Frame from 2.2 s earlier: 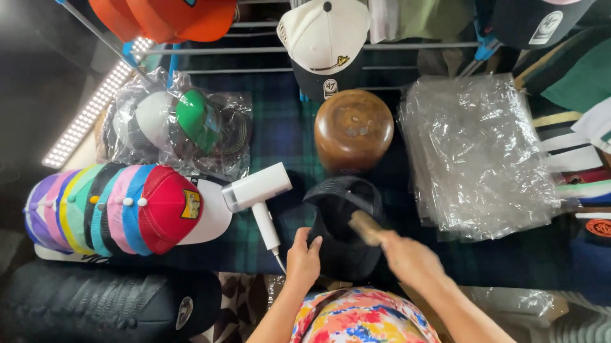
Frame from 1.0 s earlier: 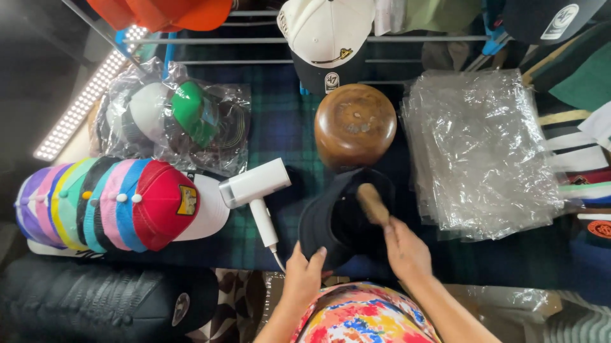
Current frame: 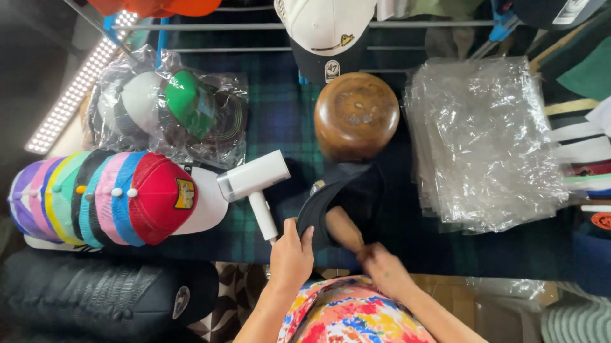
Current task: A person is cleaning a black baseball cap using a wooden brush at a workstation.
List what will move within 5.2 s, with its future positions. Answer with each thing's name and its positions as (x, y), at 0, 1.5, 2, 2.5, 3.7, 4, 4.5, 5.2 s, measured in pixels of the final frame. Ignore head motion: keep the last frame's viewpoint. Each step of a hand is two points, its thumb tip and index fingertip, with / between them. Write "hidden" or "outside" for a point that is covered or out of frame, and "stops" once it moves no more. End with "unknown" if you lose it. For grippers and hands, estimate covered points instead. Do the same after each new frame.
wooden brush: (347, 232) (343, 240) (339, 215) (370, 207) (339, 235) (340, 238) (347, 236) (339, 252)
left hand: (309, 229)/(301, 227) (296, 226)/(287, 225) (298, 226)/(288, 221) (302, 237)/(295, 235) (300, 225)/(290, 224) (301, 224)/(292, 221) (314, 175)/(305, 160) (317, 185)/(309, 164)
right hand: (360, 269)/(359, 259) (359, 260)/(366, 265) (351, 238)/(356, 242) (375, 228)/(379, 242) (355, 256)/(364, 260) (356, 255)/(364, 261) (366, 242)/(366, 230) (360, 262)/(355, 252)

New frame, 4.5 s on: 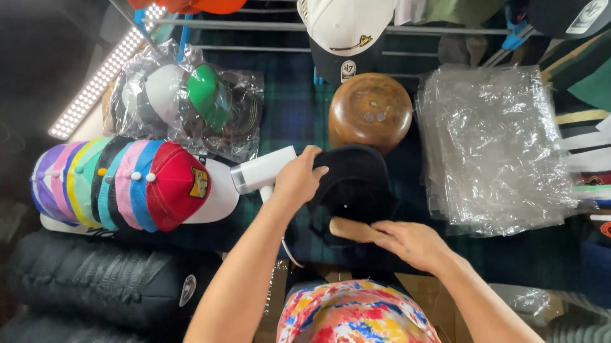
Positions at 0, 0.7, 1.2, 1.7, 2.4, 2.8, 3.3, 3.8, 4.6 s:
black baseball cap: (353, 191) (358, 194) (363, 194) (365, 198) (371, 195) (375, 195) (383, 192) stops
wooden brush: (355, 231) (345, 248) (354, 240) (365, 202) (355, 252) (374, 209) (371, 226) (350, 247) (362, 255)
left hand: (326, 169)/(317, 154) (328, 179)/(320, 159) (335, 177)/(329, 162) (338, 180)/(335, 166) (348, 178)/(347, 170) (360, 179)/(360, 170) (361, 176)/(362, 165) (359, 174)/(364, 162) (366, 174)/(372, 155)
right hand: (373, 236)/(374, 226) (365, 258)/(361, 249) (371, 253)/(368, 245) (376, 223)/(381, 219) (374, 265)/(379, 261) (377, 230)/(381, 226) (393, 249)/(395, 245) (369, 259)/(365, 246) (382, 272)/(385, 263)

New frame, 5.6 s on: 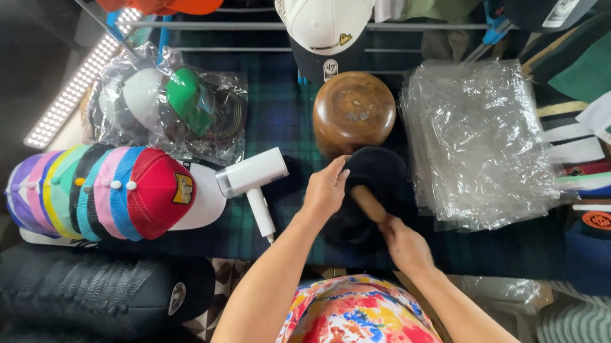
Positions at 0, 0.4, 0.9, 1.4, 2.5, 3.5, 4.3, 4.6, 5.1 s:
black baseball cap: (368, 192) (374, 191) (374, 187) (365, 188) (361, 188) (359, 191) (368, 188) (367, 192) (354, 194)
wooden brush: (370, 206) (353, 243) (353, 225) (378, 215) (378, 212) (333, 250) (348, 246) (353, 250) (351, 204)
left hand: (346, 172)/(351, 159) (347, 170)/(350, 154) (347, 171)/(351, 153) (348, 174)/(354, 152) (344, 168)/(347, 152) (335, 169)/(337, 158) (342, 175)/(346, 157) (339, 176)/(342, 161) (329, 176)/(331, 166)
right hand: (383, 228)/(386, 218) (372, 263)/(378, 254) (365, 247)/(366, 242) (391, 238)/(394, 229) (375, 267)/(375, 260) (351, 258)/(357, 256) (361, 260)/(367, 257) (372, 265)/(374, 260) (364, 222)/(373, 223)

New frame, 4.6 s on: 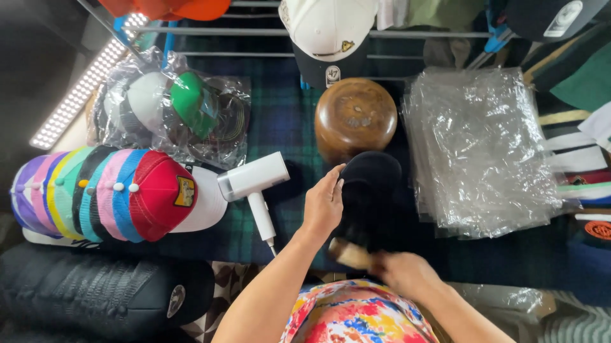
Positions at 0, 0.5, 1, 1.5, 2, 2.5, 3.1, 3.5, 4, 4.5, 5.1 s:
black baseball cap: (368, 197) (354, 200) (351, 217) (343, 213) (348, 219) (345, 219) (346, 224) (349, 223) (336, 232) (334, 223) (335, 220)
wooden brush: (353, 255) (352, 209) (364, 230) (376, 188) (371, 207) (371, 226) (375, 225) (348, 217) (369, 203) (363, 203) (370, 191)
left hand: (340, 181)/(344, 166) (330, 181)/(333, 171) (319, 243)/(302, 243) (307, 219)/(308, 214) (319, 238)/(318, 241) (318, 239)/(312, 233) (316, 239)/(317, 235) (314, 228)/(310, 218) (301, 215)/(297, 207) (302, 244)/(303, 240) (301, 235)/(299, 232)
right hand: (373, 271)/(374, 266) (365, 227)/(373, 228) (379, 253)/(379, 241) (391, 211)/(394, 200) (385, 224)/(385, 220) (390, 245)/(385, 235) (395, 231)/(391, 233) (364, 235)/(372, 236) (385, 222)/(389, 216) (369, 228)/(382, 229) (375, 211)/(384, 215)

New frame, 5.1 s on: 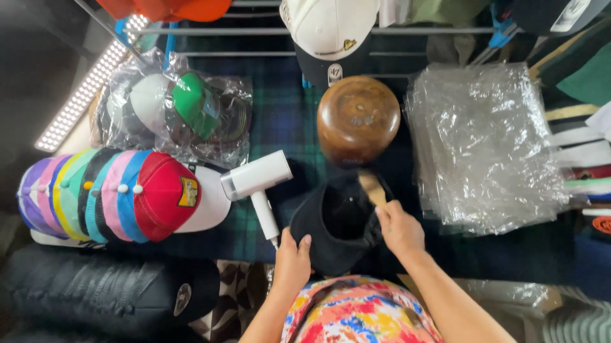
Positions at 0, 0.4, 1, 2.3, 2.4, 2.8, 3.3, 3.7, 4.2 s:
wooden brush: (374, 191) (354, 212) (364, 215) (377, 225) (371, 219) (343, 243) (373, 218) (340, 242) (376, 225)
left hand: (305, 236)/(303, 234) (314, 233)/(307, 228) (317, 250)/(313, 247) (304, 238)/(297, 231) (304, 239)/(297, 229) (309, 240)/(301, 230) (303, 236)/(293, 225) (307, 235)/(298, 227) (296, 220)/(292, 206)
right hand: (380, 211)/(388, 215) (369, 235)/(372, 232) (368, 242)/(377, 240) (384, 245)/(391, 256) (380, 252)/(387, 251) (360, 262)/(370, 260) (382, 250)/(390, 251) (354, 257)/(366, 260) (394, 244)/(403, 248)

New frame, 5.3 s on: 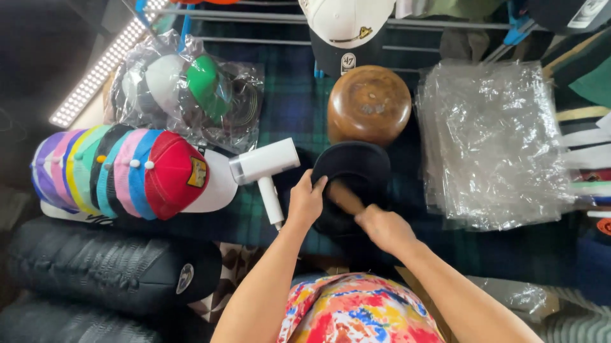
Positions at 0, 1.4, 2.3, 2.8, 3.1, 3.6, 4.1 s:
black baseball cap: (351, 188) (372, 198) (347, 200) (364, 214) (368, 212) (358, 216) (361, 213)
wooden brush: (347, 200) (383, 213) (382, 229) (355, 209) (359, 218) (409, 197) (345, 199)
left hand: (324, 176)/(322, 173) (348, 188)/(349, 176) (323, 236)/(308, 226) (342, 250)/(338, 235) (346, 248)/(343, 233) (334, 245)/(328, 230) (333, 242)/(329, 230)
right hand: (357, 227)/(366, 226) (396, 237)/(399, 235) (398, 246)/(401, 248) (367, 225)/(363, 228) (373, 238)/(372, 231) (421, 220)/(428, 219) (364, 224)/(369, 219)

